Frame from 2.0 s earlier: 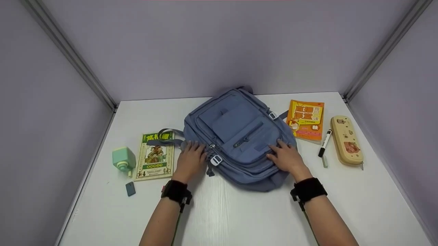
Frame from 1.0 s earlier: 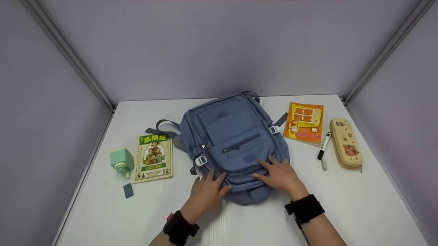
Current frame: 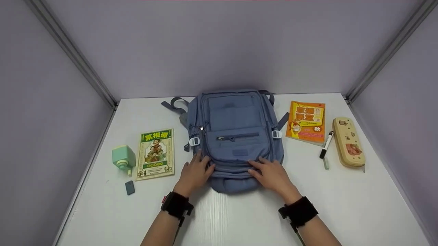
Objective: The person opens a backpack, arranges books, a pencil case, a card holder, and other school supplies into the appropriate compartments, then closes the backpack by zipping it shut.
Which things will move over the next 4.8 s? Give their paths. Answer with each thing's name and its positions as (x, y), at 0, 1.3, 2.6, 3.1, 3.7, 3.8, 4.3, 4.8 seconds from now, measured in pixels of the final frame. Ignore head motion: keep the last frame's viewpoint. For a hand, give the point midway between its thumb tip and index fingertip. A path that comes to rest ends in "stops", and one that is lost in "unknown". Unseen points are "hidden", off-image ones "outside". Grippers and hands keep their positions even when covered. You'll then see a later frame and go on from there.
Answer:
left hand: (211, 162) (185, 139) (191, 140) (193, 149) (192, 162) (192, 164) (201, 174) (207, 180)
right hand: (248, 167) (249, 156) stops

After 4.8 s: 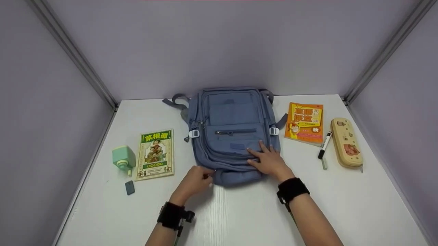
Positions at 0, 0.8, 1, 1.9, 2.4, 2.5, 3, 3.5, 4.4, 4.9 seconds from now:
left hand: (206, 179) (220, 182) (223, 180) (226, 172) (222, 164) (222, 164) (221, 164) (224, 165) (223, 168) (223, 169)

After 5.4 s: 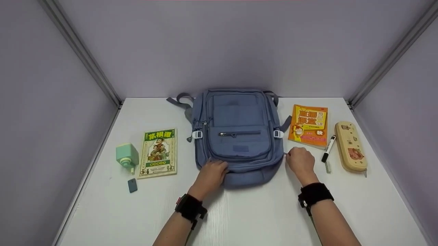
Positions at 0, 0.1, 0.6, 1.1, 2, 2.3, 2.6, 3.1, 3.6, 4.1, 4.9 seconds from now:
left hand: (226, 171) (224, 170) (224, 172) (224, 172) (225, 169) (225, 168) (226, 168) (221, 162) (217, 144) (216, 132) (194, 132)
right hand: (288, 157) (289, 153) (288, 143) (288, 133) (258, 137) (246, 166) (247, 166) (245, 163) (249, 151) (260, 142) (266, 116)

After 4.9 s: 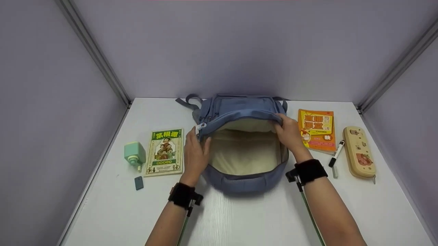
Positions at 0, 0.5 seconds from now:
left hand: (200, 132) (178, 157)

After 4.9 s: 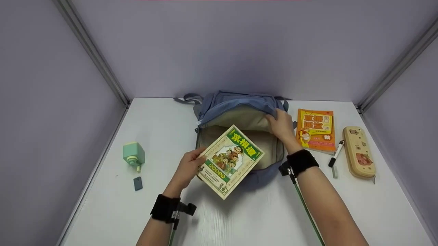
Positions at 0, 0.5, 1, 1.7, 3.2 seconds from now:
green and cream illustrated book: (229, 161) (228, 155) (230, 152) (232, 145) (236, 138)
left hand: (207, 151) (208, 153) (211, 152) (208, 152) (219, 145)

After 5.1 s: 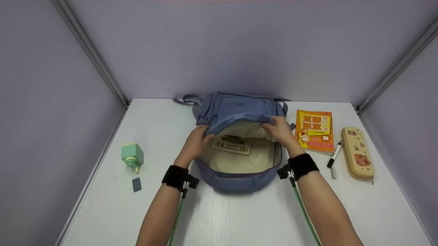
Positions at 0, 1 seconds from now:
blue backpack: (240, 142) (233, 150)
right hand: (264, 125) (260, 114)

